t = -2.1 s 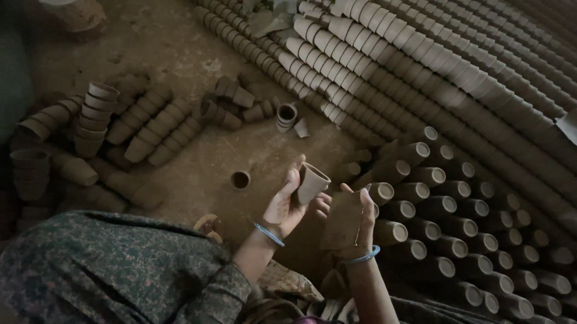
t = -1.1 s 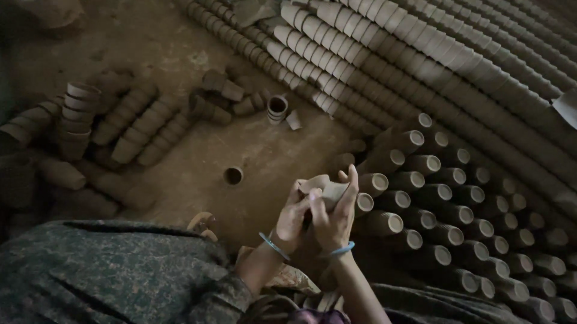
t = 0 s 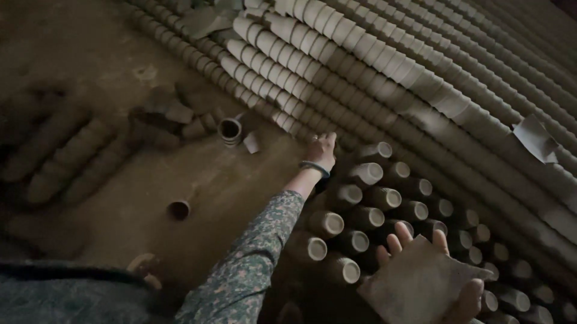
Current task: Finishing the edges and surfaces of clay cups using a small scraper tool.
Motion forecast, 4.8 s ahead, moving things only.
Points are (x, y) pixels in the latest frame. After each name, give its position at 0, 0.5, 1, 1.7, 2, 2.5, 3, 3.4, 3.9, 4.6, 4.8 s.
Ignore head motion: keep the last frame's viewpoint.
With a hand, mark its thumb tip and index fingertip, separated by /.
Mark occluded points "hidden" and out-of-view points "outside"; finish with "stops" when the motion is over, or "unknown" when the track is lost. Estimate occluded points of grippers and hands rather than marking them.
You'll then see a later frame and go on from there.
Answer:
ribbed clay cup: (326, 144) (331, 148) (331, 155) stops
flat square scraper sheet: (422, 282) (425, 288) (412, 289) (325, 276) (266, 266) (273, 252) (240, 300) (236, 287) (248, 288) (260, 285) (260, 286)
ribbed clay cup: (179, 211) (179, 211) (179, 211) (199, 212) (240, 232) (251, 263) (241, 247) (244, 249) (240, 275) (238, 286) (240, 277)
left hand: (332, 152)/(334, 138) (334, 152)/(339, 143) (231, 197)/(217, 179) (192, 210)/(197, 199) (236, 217)/(242, 210) (256, 244)/(262, 245) (232, 224)/(235, 223) (250, 224)/(256, 227) (245, 240)/(244, 248) (246, 251)/(242, 255) (242, 239)/(239, 248)
right hand: (487, 280)/(438, 228) (488, 287)/(439, 234) (461, 258)/(420, 215) (323, 240)/(333, 206) (244, 267)/(286, 219) (263, 247)/(272, 215) (271, 252)/(236, 243) (223, 283)/(247, 241) (249, 266)/(258, 239) (251, 260)/(253, 239) (250, 262)/(236, 253)

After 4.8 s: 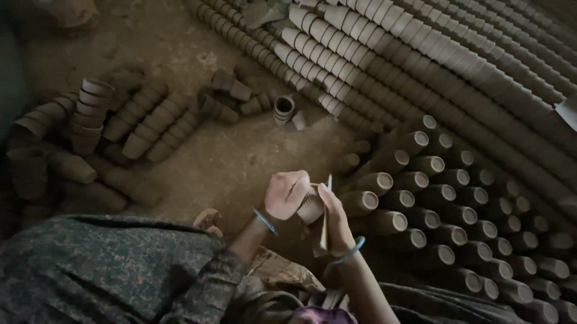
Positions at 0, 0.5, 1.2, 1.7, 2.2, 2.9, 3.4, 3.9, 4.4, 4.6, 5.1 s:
flat square scraper sheet: (325, 216) (331, 209) (327, 193) (320, 191) (327, 208) (321, 194) (312, 186) (322, 220) (289, 235) (289, 233) (290, 229)
ribbed clay cup: (309, 205) (314, 209) (312, 198) (308, 197) (320, 205) (307, 201) (303, 196) (321, 211) (367, 139) (361, 138) (360, 140)
left hand: (307, 181)/(302, 190) (312, 192)/(310, 203) (305, 185)/(305, 196) (313, 192)/(315, 203) (314, 189)/(315, 198) (308, 193)/(308, 202) (306, 190)/(312, 197) (315, 196)/(318, 202) (362, 150)/(366, 133) (356, 148)/(368, 139) (364, 148)/(367, 141)
right hand: (318, 193)/(302, 191) (331, 184)/(329, 173) (314, 189)/(339, 167) (313, 186)/(349, 158) (336, 179)/(316, 178) (310, 189)/(342, 164) (303, 185)/(336, 159) (326, 186)/(308, 183) (289, 203)/(274, 204) (285, 215)/(272, 211) (287, 219)/(278, 210)

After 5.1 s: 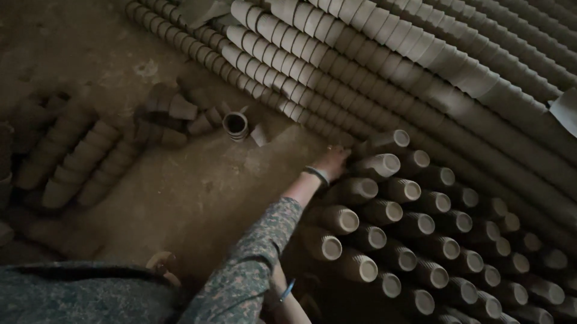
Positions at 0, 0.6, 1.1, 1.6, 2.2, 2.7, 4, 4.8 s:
flat square scraper sheet: (260, 273) (262, 267) (261, 265) (267, 265) (280, 242) (309, 169) (246, 248) (250, 295)
ribbed clay cup: (259, 135) (269, 129) (275, 125) (258, 169) (248, 192) stops
ribbed clay cup: hidden hidden hidden hidden (234, 174) (193, 196) (250, 234) (249, 231)
left hand: (341, 160)/(345, 152) (273, 127)/(260, 104) (280, 137)/(277, 136) (261, 174)/(261, 171) (243, 187)/(235, 182) (173, 196)/(183, 185) (255, 223)/(266, 226) (236, 223)/(239, 221)
right hand: (260, 256)/(250, 245) (257, 239)/(250, 235) (255, 236)/(250, 233) (258, 239)/(256, 231) (274, 217)/(275, 212) (306, 144)/(320, 144) (228, 259)/(243, 212) (270, 248)/(240, 247)

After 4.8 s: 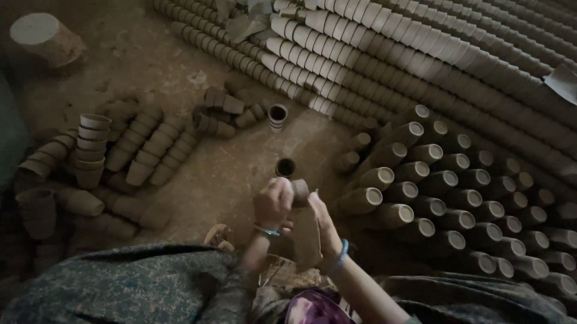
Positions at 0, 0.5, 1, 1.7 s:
flat square scraper sheet: (306, 236) (311, 232) (327, 228) (329, 225)
ribbed clay cup: (297, 192) (304, 218) (314, 213) (318, 224)
left hand: (286, 184)/(287, 185) (299, 196)/(305, 200) (309, 193)/(306, 200) (314, 203)/(311, 210)
right hand: (322, 195)/(294, 199) (297, 237)/(312, 196) (321, 203)/(316, 191) (330, 186)/(318, 194)

